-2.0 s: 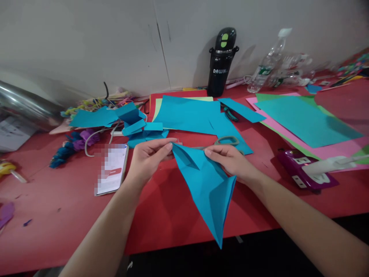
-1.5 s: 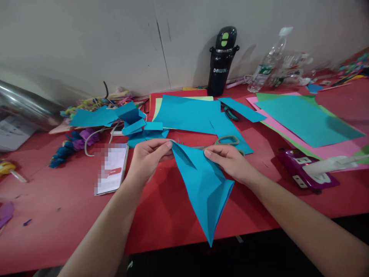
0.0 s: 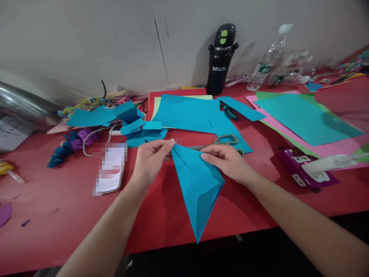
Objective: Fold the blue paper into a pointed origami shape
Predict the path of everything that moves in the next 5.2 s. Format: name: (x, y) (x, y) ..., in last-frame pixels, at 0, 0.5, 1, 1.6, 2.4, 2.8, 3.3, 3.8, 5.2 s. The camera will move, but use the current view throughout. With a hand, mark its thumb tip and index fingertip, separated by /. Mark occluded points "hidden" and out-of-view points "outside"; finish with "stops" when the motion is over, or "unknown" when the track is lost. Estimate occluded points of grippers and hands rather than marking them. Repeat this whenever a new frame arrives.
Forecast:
folded blue paper: (199, 183) (198, 183) (208, 200) (203, 200) (189, 183) (204, 196) (191, 167) (193, 156) (190, 142)
left hand: (175, 141)/(178, 143) (176, 140)/(178, 148) (196, 153)/(193, 164) (186, 148)/(182, 161) (173, 143)/(172, 154) (185, 147)/(184, 159) (183, 149)/(185, 148) (189, 175)/(181, 138) (190, 152)/(184, 142)
right hand: (202, 155)/(198, 155) (201, 154)/(199, 158) (196, 160)/(202, 166) (196, 158)/(214, 167) (202, 150)/(199, 161) (194, 164)/(206, 169) (203, 149)/(204, 160) (207, 144)/(209, 155) (201, 151)/(206, 154)

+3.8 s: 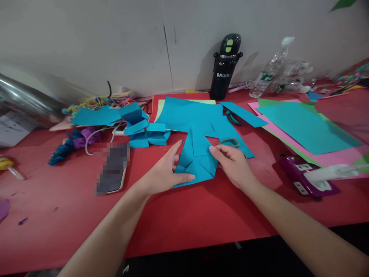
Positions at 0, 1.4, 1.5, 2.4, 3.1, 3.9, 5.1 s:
folded blue paper: (197, 159) (194, 145) (194, 145) (182, 139) (182, 144) (178, 146) (184, 155)
left hand: (192, 178)/(185, 140) (194, 155)/(188, 145) (198, 161)/(187, 144) (167, 138)/(168, 138) (184, 150)/(182, 140) (179, 152)/(174, 138) (185, 157)/(183, 145)
right hand: (211, 148)/(212, 159) (205, 155)/(210, 158) (204, 156)/(212, 157) (207, 157)/(207, 150) (204, 165)/(206, 168) (201, 171)/(200, 173) (200, 175)/(193, 173)

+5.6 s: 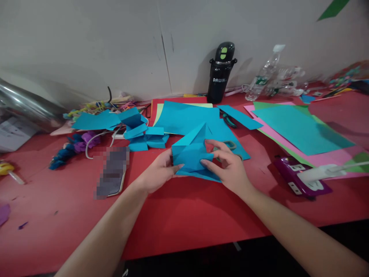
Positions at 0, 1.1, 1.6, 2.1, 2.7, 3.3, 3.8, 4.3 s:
folded blue paper: (192, 155) (192, 164) (189, 172) (187, 170) (187, 170) (187, 171) (194, 213) (199, 232)
left hand: (188, 164)/(192, 149) (188, 164)/(191, 157) (189, 173)/(189, 155) (189, 172)/(186, 157) (190, 170)/(185, 161) (187, 171)/(184, 160) (190, 168)/(193, 184) (192, 200)/(191, 208)
right hand: (203, 161)/(206, 163) (203, 160)/(203, 158) (202, 163)/(197, 155) (199, 166)/(197, 159) (200, 164)/(204, 173) (201, 164)/(205, 174) (198, 191)/(200, 196) (199, 205)/(202, 207)

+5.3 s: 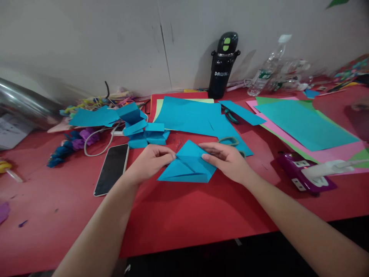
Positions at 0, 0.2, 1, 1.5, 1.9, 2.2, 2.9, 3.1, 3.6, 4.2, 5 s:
folded blue paper: (189, 165) (187, 162) (186, 159) (193, 158) (190, 157) (191, 157) (194, 154) (198, 157) (210, 167) (213, 167) (214, 176)
right hand: (203, 158)/(197, 146) (203, 159)/(199, 145) (204, 159)/(200, 144) (216, 146)/(211, 148) (212, 155)/(205, 142) (205, 161)/(202, 144) (208, 164)/(207, 130) (199, 170)/(191, 149) (219, 159)/(221, 159) (221, 166)/(213, 164) (224, 163)/(208, 160)

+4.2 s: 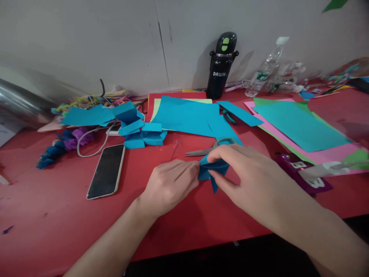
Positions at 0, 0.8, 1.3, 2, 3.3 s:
folded blue paper: (212, 169) (212, 178) (211, 179) (191, 155) (191, 156)
left hand: (197, 176)/(200, 172) (202, 177)/(204, 175) (201, 173)/(204, 172) (181, 150)/(180, 156) (183, 152)/(182, 156)
right hand: (220, 168)/(212, 166) (223, 165)/(206, 161) (219, 163)/(205, 160) (210, 165)/(201, 141) (203, 160)/(202, 140)

